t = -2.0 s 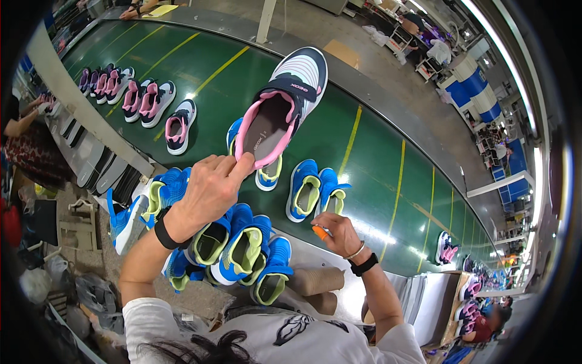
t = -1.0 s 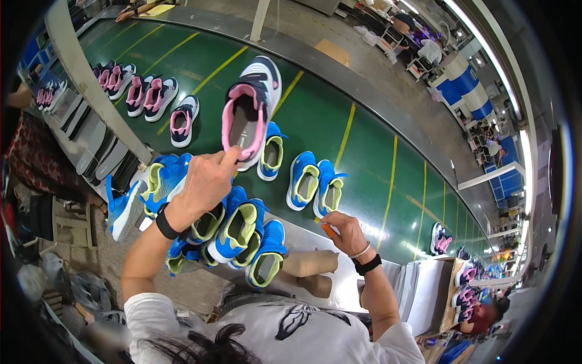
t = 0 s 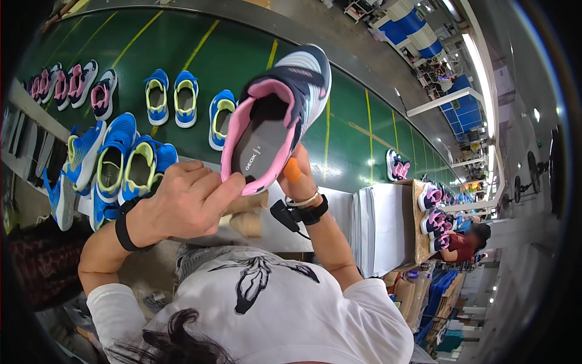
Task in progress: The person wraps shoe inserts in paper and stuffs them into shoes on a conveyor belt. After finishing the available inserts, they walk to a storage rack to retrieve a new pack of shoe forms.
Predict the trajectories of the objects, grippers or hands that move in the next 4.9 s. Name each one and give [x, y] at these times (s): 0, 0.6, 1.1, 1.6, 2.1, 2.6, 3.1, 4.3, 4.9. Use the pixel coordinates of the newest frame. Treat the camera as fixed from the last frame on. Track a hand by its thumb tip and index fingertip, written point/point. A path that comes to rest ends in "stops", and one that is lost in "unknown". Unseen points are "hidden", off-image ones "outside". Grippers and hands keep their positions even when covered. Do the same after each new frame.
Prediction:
navy, white and pink sneaker: [276, 118] [304, 134] [124, 56] [186, 84] stops
navy, white and pink sneaker: [430, 196] [430, 196] [430, 196] [430, 196] [435, 196] [430, 183] [334, 132] [324, 128] [324, 128]
navy, white and pink sneaker: [434, 221] [434, 221] [434, 221] [434, 221] [434, 221] [424, 208] [343, 153] [333, 147] [333, 147]
navy, white and pink sneaker: [440, 234] [440, 234] [440, 234] [440, 234] [440, 225] [446, 216] [348, 154] [352, 148] [352, 148]
navy, white and pink sneaker: [440, 244] [440, 244] [440, 244] [440, 244] [446, 238] [454, 228] [363, 157] [404, 176] [404, 176]
paper-wrapped shoe insert: hidden hidden hidden hidden hidden hidden hidden [386, 185] [393, 197]
left hand: [222, 197]/[236, 177] [263, 206]/[269, 193] [131, 68]/[130, 60] [228, 64]/[232, 55] [433, 207]/[434, 195] [427, 198]/[422, 192] [342, 157]/[343, 152] [359, 224]/[364, 213] [389, 199]/[387, 187]
right hand: [280, 160]/[273, 121] [311, 174]/[299, 130] [320, 196]/[325, 186] [412, 240]/[421, 236] [430, 232]/[438, 229] [436, 225]/[442, 226] [344, 175]/[348, 168] [391, 197]/[407, 180] [401, 203]/[421, 196]

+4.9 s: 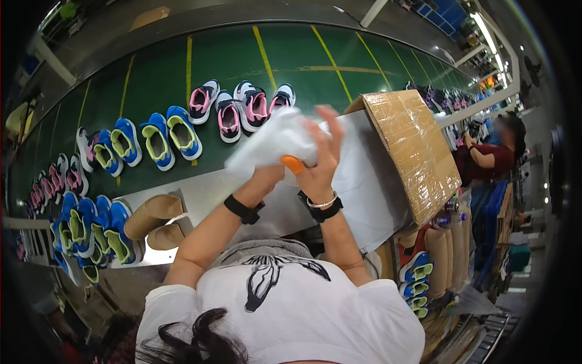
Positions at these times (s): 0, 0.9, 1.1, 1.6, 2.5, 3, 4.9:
paper-wrapped shoe insert: [277, 141] [294, 123] [289, 117] [287, 111] hidden hidden hidden
left hand: [290, 144]/[285, 126] [285, 107]/[292, 100] [290, 103]/[294, 99] [290, 99]/[287, 97] [304, 104]/[302, 97] [109, 243]/[98, 233] [266, 124]/[279, 117]
right hand: [283, 147]/[312, 116] [299, 129]/[310, 118] [291, 118]/[304, 109] [283, 110]/[298, 105] [310, 114]/[314, 114] [216, 144]/[208, 138] [276, 144]/[331, 111]

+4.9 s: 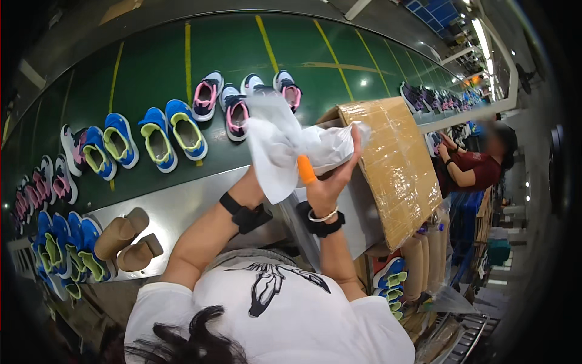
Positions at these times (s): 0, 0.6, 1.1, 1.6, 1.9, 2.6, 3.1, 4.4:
navy, white and pink sneaker: [207, 96] [207, 96] [207, 96] [207, 96] [207, 96] [218, 101] [158, 124] [169, 118]
navy, white and pink sneaker: [235, 113] [235, 113] [235, 113] [235, 113] [235, 113] [243, 104] [176, 115] [187, 117]
navy, white and pink sneaker: [255, 88] [255, 88] [255, 99] [258, 95] [259, 96] [266, 96] stops
pair of blue and lime sneakers: [173, 135] [173, 135] [173, 135] [173, 135] [173, 135] [148, 135] [136, 140] [136, 140]
short stack of brown cardboard inserts: [138, 254] [138, 254] [138, 254] [138, 254] [138, 254] [138, 254] [138, 254] [160, 226]
paper-wrapped shoe insert: [296, 147] [265, 112] [271, 116] [267, 109] hidden hidden hidden hidden
left hand: [277, 133]/[289, 125] [261, 120]/[259, 109] [267, 104]/[267, 97] [264, 95]/[263, 92] [266, 98]/[267, 93] [177, 155]/[169, 146] [93, 200]/[85, 195] [181, 222]/[168, 199]
right hand: [294, 158]/[349, 127] [267, 133]/[281, 106] [279, 118]/[286, 101] [274, 110]/[277, 92] [275, 104]/[277, 98] [224, 129]/[229, 116] [170, 142]/[165, 127] [205, 182]/[202, 184]

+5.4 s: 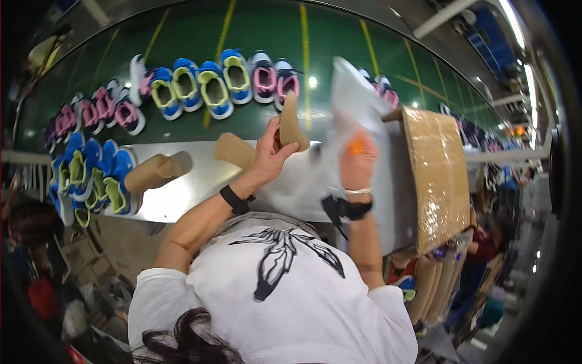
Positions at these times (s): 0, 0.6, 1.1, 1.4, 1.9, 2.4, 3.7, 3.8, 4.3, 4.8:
navy, white and pink sneaker: [286, 82] [286, 82] [286, 82] [286, 82] [294, 87] [293, 93] [299, 89] stops
long stack of brown cardboard inserts: [155, 173] [155, 173] [155, 173] [155, 173] [155, 173] [155, 173] [174, 171] [136, 176] stops
paper-wrapped shoe insert: [292, 123] [330, 123] [327, 139] [304, 100] [297, 102] hidden hidden hidden hidden hidden
paper-wrapped shoe insert: hidden hidden hidden hidden hidden hidden hidden [172, 170] [249, 174] [305, 179]
left hand: [295, 142]/[293, 120] [321, 126]/[334, 119] [326, 149]/[321, 120] [303, 104]/[301, 89] [296, 86]/[295, 82] [298, 91]/[297, 86] [170, 187]/[163, 159] [173, 188]/[170, 159] [246, 170]/[257, 159] [265, 203]/[295, 189]
right hand: [348, 139]/[350, 120] [332, 125]/[394, 111] [326, 108]/[344, 98] [301, 124]/[317, 98] [305, 108]/[311, 96] [299, 101]/[302, 96] [183, 161]/[185, 161] [191, 161]/[191, 160] [340, 149]/[340, 145] [307, 119]/[344, 98]

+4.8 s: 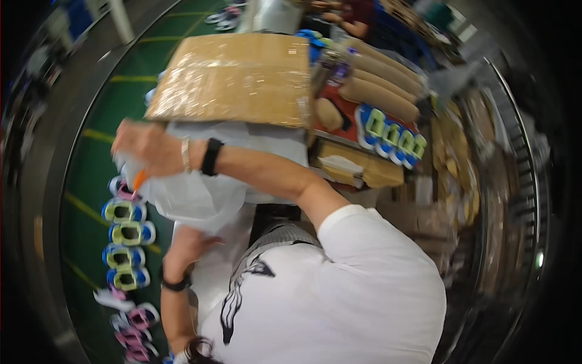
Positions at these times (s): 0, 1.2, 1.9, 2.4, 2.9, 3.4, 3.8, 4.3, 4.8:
navy, white and pink sneaker: [125, 189] [125, 189] [122, 185] [124, 183] [128, 177] [128, 177] [128, 177] [128, 177] hidden
long stack of brown cardboard inserts: [183, 335] [183, 335] [183, 335] [183, 335] [183, 335] [192, 342] [191, 320] [237, 275] [359, 199]
short stack of brown cardboard inserts: [179, 255] [179, 255] [179, 255] [179, 255] [179, 255] [182, 285] [190, 297] hidden hidden
paper-wrapped shoe insert: [193, 198] [129, 196] [137, 182] hidden hidden hidden hidden hidden hidden
left hand: [216, 236]/[210, 205] [136, 212]/[130, 198] [127, 179]/[123, 180] [128, 176]/[123, 176] [134, 304]/[121, 304] [205, 343]/[176, 352] [209, 330]/[180, 327] [250, 306]/[230, 286] [356, 205]/[341, 195]
right hand: [136, 188]/[120, 154] [147, 200]/[130, 181] [141, 183]/[132, 175] [136, 173]/[127, 169] [141, 241]/[126, 235] [188, 285]/[171, 277] [200, 310]/[182, 296] [249, 270]/[248, 252] [371, 203]/[370, 198]

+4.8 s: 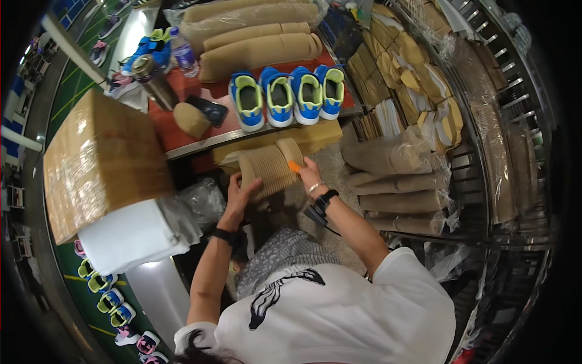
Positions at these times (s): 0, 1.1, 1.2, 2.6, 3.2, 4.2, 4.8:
long stack of brown cardboard inserts: [270, 167] [273, 146] [275, 145] hidden hidden hidden hidden
left hand: [257, 181]/[245, 173] [243, 154]/[241, 158] [247, 162]/[246, 166] [512, 194]/[526, 211] [430, 166]/[437, 170] [414, 187]/[420, 186] [404, 164]/[409, 158]
right hand: [291, 165]/[288, 159] [297, 141]/[297, 132] [302, 144]/[303, 136] [387, 229]/[388, 227] [372, 241]/[371, 241] [437, 191]/[445, 191] [427, 181]/[440, 178]

